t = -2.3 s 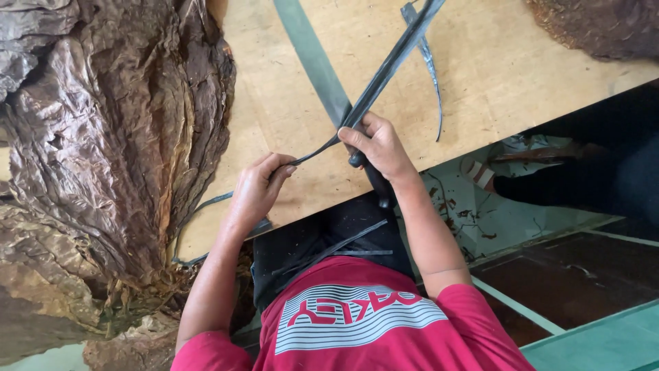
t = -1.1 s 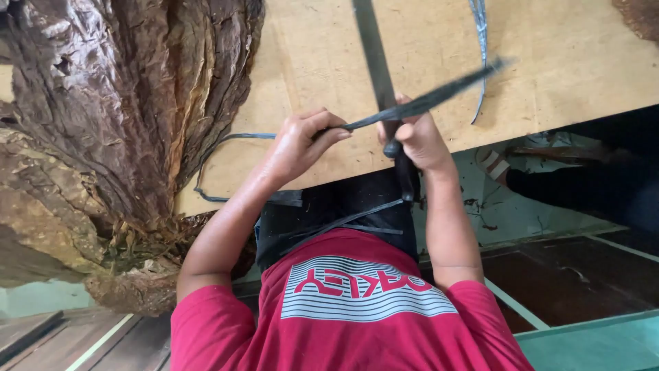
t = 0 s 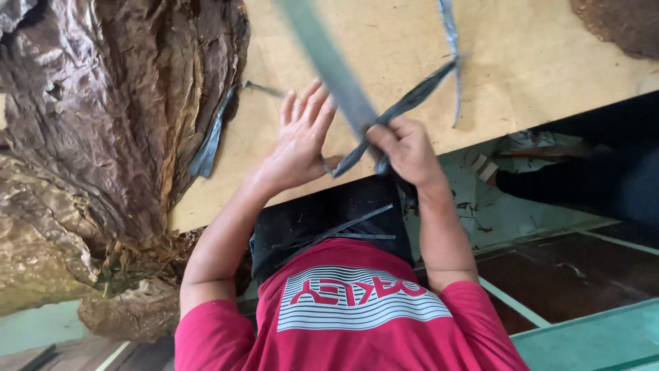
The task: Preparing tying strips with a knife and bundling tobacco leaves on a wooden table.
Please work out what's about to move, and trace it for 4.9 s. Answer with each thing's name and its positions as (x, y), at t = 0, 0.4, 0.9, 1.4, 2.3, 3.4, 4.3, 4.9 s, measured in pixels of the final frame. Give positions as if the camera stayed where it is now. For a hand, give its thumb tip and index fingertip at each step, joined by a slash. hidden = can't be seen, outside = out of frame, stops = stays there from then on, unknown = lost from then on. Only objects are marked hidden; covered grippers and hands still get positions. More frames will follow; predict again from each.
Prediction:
large knife with black handle: (344, 88) (321, 91) (369, 109) (321, 143) (367, 82) stops
long knotted dark plastic tying strip: (332, 170) (337, 153) (344, 214) (340, 220) (295, 162) (327, 157) (293, 128) (317, 114)
left hand: (355, 166)/(338, 84) (359, 138)/(369, 128) (339, 190)/(347, 195) (326, 176)/(363, 185) (258, 145)/(278, 135) (308, 134)/(322, 121) (272, 113)/(286, 114) (235, 100)/(245, 95)
right hand: (369, 126)/(372, 145) (364, 144)/(367, 165) (386, 150)/(379, 165) (367, 175)/(367, 174) (376, 126)/(354, 130) (356, 191)/(354, 203) (430, 78)/(425, 78) (381, 122)/(381, 118)

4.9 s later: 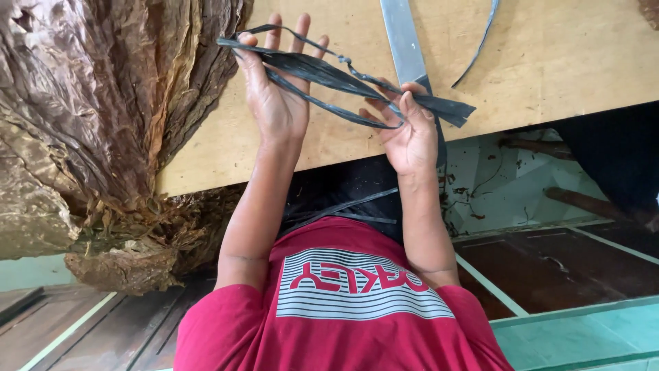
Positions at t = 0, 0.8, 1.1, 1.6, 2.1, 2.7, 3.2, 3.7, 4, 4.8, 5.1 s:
long knotted dark plastic tying strip: (335, 78) (324, 76) (326, 77) (349, 96) (353, 102) (353, 110) (349, 114) (335, 114) (332, 117) (364, 132) (286, 109)
left hand: (243, 51)/(256, 46) (215, 43)/(220, 28) (230, 56)/(230, 49) (267, 97)/(270, 66) (269, 100)/(263, 70) (261, 107)/(266, 95) (266, 107)/(271, 85) (250, 98)/(256, 78) (236, 116)/(236, 70) (345, 143)/(354, 153) (291, 99)/(305, 116)
right hand: (405, 96)/(405, 91) (396, 93)/(397, 83) (418, 87)/(412, 80) (429, 84)/(429, 79) (423, 90)/(423, 84) (438, 90)/(430, 88) (450, 106)/(430, 96) (410, 135)/(415, 121) (397, 134)/(404, 121) (400, 129)/(409, 120) (409, 144)/(409, 141)

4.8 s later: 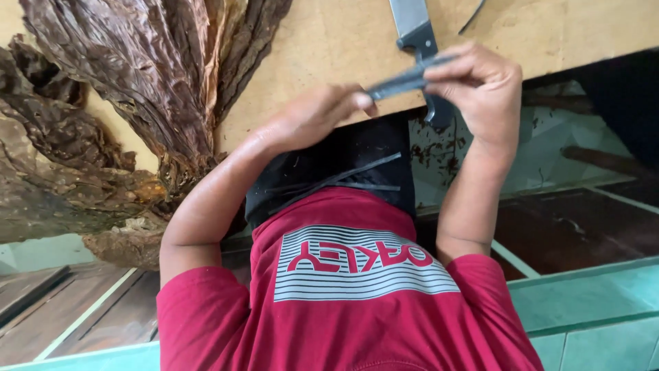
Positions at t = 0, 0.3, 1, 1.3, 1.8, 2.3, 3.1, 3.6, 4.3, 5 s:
large knife with black handle: (410, 12) (410, 12) (410, 12) (410, 12) (410, 12) (410, 12) outside (351, 86) (335, 79) (320, 47)
long knotted dark plastic tying strip: (383, 90) (300, 68) (226, 92) (182, 103) (150, 69) (154, 92) (283, 61) (201, 27) (242, 46) (322, 69)
bunch of thin grey plastic strips: (335, 179) (335, 179) (334, 181) (390, 111) (493, 11) (374, 100) (331, 184) stops
left hand: (364, 101)/(371, 115) (305, 57)/(319, 76) (204, 49)/(233, 57) (140, 60)/(174, 64) (125, 59)/(159, 66) (115, 64)/(152, 69) (285, 66)/(300, 72) (196, 28)/(238, 35) (248, 43)/(249, 48) (336, 75)/(328, 87)
right hand: (421, 84)/(431, 73) (429, 101)/(429, 97) (342, 180)/(342, 184) (396, 134)/(383, 136) outside (394, 122)/(374, 112) (426, 74)/(441, 47) (391, 185)/(375, 159) (390, 158)/(392, 129) (379, 90)/(425, 80)

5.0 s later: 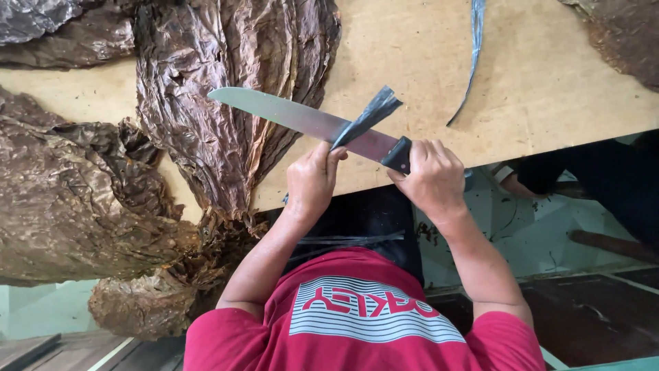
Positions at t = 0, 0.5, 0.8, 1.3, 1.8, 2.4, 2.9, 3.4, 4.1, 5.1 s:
large knife with black handle: (335, 130) (473, 74) (409, 102) (365, 159) (349, 94) (365, 87) (543, 52) (557, 90) outside outside
long knotted dark plastic tying strip: (336, 144) (311, 125) (243, 100) (197, 111) (313, 154) (221, 161) (162, 203) (232, 146) (356, 149) (359, 125)
left hand: (346, 149)/(340, 157) (306, 131)/(318, 146) (243, 96)/(261, 109) (194, 111)/(220, 113) (309, 161)/(330, 162) (198, 165)/(234, 168) (138, 206)/(156, 220) (222, 138)/(244, 151) (354, 137)/(364, 152) (361, 105)/(367, 131)
right hand: (380, 161)/(415, 155) (464, 131)/(483, 145) (423, 183)/(440, 172) (417, 213)/(434, 199) (399, 141)/(423, 141) (437, 135)/(448, 133) (517, 93)/(529, 111) (511, 152)/(530, 154) outside outside

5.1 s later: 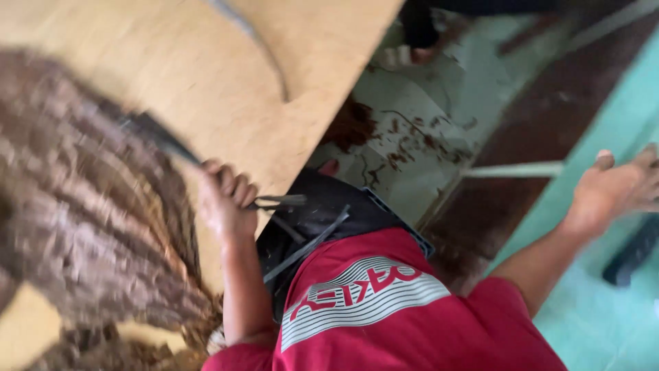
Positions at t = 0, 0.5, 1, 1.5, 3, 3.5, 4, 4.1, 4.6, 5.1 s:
long knotted dark plastic tying strip: (211, 173) (203, 181) (222, 123) (217, 167) (217, 135) stops
short blue-grey plastic tying strip: (255, 36) (252, 37) (237, 96) (224, 162) (246, 141) (204, 168) (208, 172) (206, 172) (126, 228) (192, 173)
left hand: (189, 164)/(216, 175) (185, 167)/(191, 161) (213, 102)/(216, 103) (214, 156)/(215, 162) (215, 137)/(192, 125) (223, 169)/(213, 169) (224, 179)/(217, 179) (219, 179)/(214, 180) (134, 219)/(136, 223) (202, 184)/(188, 174)
right hand: (602, 157)/(646, 152) (252, 56)/(268, 32) (245, 101)/(248, 102) (227, 156)/(228, 157) (248, 142)/(251, 143) (221, 182)/(215, 171) (217, 168)/(218, 163) (216, 167)/(217, 163) (266, 61)/(265, 74) (205, 178)/(208, 172)

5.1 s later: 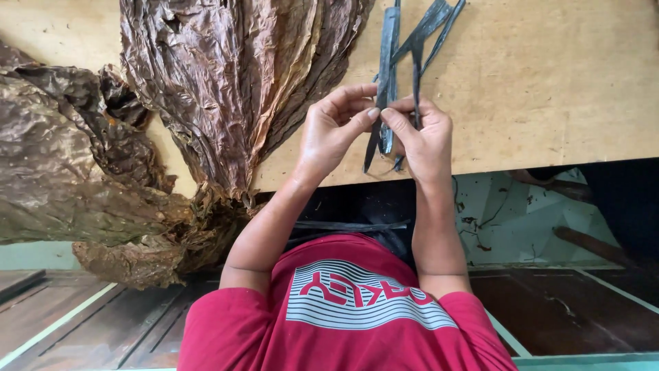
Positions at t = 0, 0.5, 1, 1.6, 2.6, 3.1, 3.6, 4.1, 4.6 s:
short blue-grey plastic tying strip: (382, 93) (392, 104) (322, 71) (401, 110) (378, 89) (548, 20) (556, 26) (539, 30) outside
left hand: (381, 112)/(377, 90) (381, 119)/(377, 91) (323, 77)/(310, 61) (397, 117)/(394, 95) (366, 74)/(376, 77) (378, 86)/(384, 65) (350, 92)/(356, 82) (359, 90)/(363, 78) (360, 88)/(363, 79)
right hand: (383, 109)/(389, 106) (387, 117)/(392, 114) (604, 220)/(591, 225) (405, 110)/(402, 108) (424, 124)/(409, 135) (548, 40)/(540, 50) (550, 51)/(552, 56) (528, 46)/(541, 41) outside

